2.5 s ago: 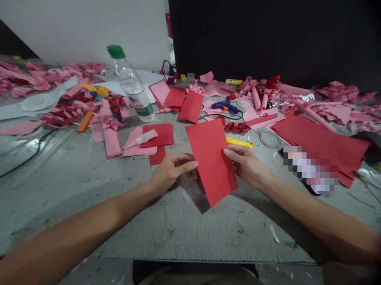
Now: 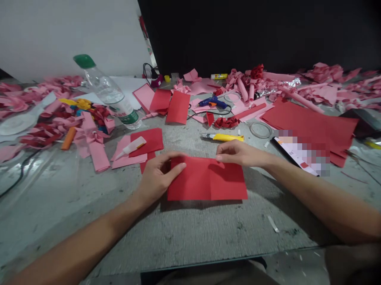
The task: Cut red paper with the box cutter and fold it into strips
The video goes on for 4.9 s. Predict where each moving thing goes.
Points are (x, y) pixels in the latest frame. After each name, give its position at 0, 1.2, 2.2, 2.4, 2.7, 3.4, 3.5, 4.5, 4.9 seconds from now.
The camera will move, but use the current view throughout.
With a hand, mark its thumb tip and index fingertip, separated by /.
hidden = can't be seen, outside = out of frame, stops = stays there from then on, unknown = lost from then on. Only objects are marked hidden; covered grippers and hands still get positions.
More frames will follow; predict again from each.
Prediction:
creased red paper sheet: (208, 179) (204, 168) (195, 158) (195, 166) (183, 145) (197, 154) (197, 155) (203, 157) (197, 203)
yellow box cutter: (224, 138) (224, 138) (224, 138) (224, 138) hidden hidden hidden (232, 138) (246, 131)
left hand: (186, 163)/(186, 158) (198, 188)/(199, 157) (166, 152)/(172, 147) (160, 150)/(165, 148) (146, 139)/(146, 138) (179, 150)/(175, 151) (180, 152)/(176, 154) (200, 188)/(202, 166) (195, 217)/(195, 204)
right hand: (216, 161)/(223, 163) (213, 150)/(209, 149) (226, 162)/(210, 125) (227, 190)/(210, 128) (235, 138)/(236, 107) (217, 147)/(213, 140) (217, 148)/(213, 139) (230, 142)/(224, 137) (248, 138)/(247, 132)

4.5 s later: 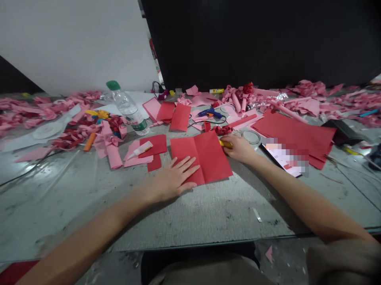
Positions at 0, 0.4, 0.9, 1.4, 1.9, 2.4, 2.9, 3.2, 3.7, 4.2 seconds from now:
creased red paper sheet: (199, 159) (193, 197) (201, 194) (196, 194) (196, 194) (196, 194) (195, 193) stops
yellow box cutter: (226, 144) (235, 138) (233, 163) (218, 189) (219, 191) (219, 192) (219, 192) (220, 192) (224, 193) (226, 191)
left hand: (196, 184)/(198, 167) (191, 207)/(192, 198) (201, 198)/(201, 176) (201, 206)/(203, 178) (203, 206)/(205, 174) (202, 203)/(205, 180) (201, 202)/(204, 181) stops
right hand: (223, 147)/(219, 143) (237, 144)/(237, 139) (233, 169)/(234, 163) (230, 190)/(212, 178) (231, 190)/(212, 180) (234, 191)/(213, 179) (236, 189)/(213, 177) (238, 188)/(214, 178) (244, 190)/(218, 180) (245, 185)/(220, 177)

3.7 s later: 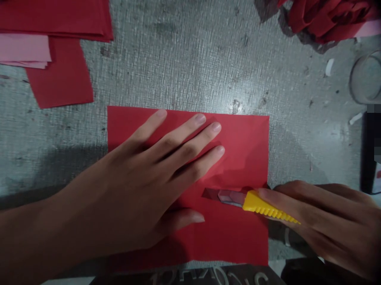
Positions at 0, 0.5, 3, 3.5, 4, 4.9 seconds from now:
creased red paper sheet: (192, 186) (190, 187) hidden hidden (191, 193) (214, 197)
yellow box cutter: (254, 203) (261, 203) (306, 208) (351, 204) outside (350, 154)
right hand: (300, 211)/(267, 196) (310, 208)/(277, 191) (357, 220)/(308, 195) unknown

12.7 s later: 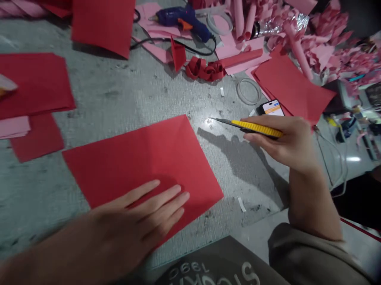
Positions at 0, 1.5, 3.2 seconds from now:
creased red paper sheet: (152, 174) (156, 182) (151, 182)
yellow box cutter: (249, 127) (214, 173) (198, 185)
left hand: (156, 229)/(186, 213) (163, 195)/(164, 151) (164, 200)/(163, 154)
right hand: (242, 138)/(241, 122) (219, 177)/(205, 167) (223, 182)/(194, 171)

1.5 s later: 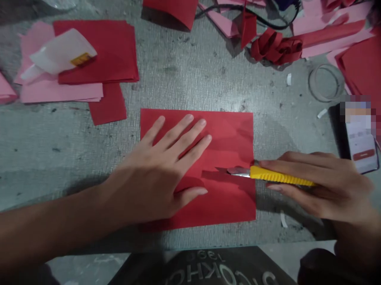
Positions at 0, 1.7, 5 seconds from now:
yellow box cutter: (266, 175) (240, 183) hidden
right hand: (269, 181)/(259, 166) (271, 187)/(241, 167) unknown

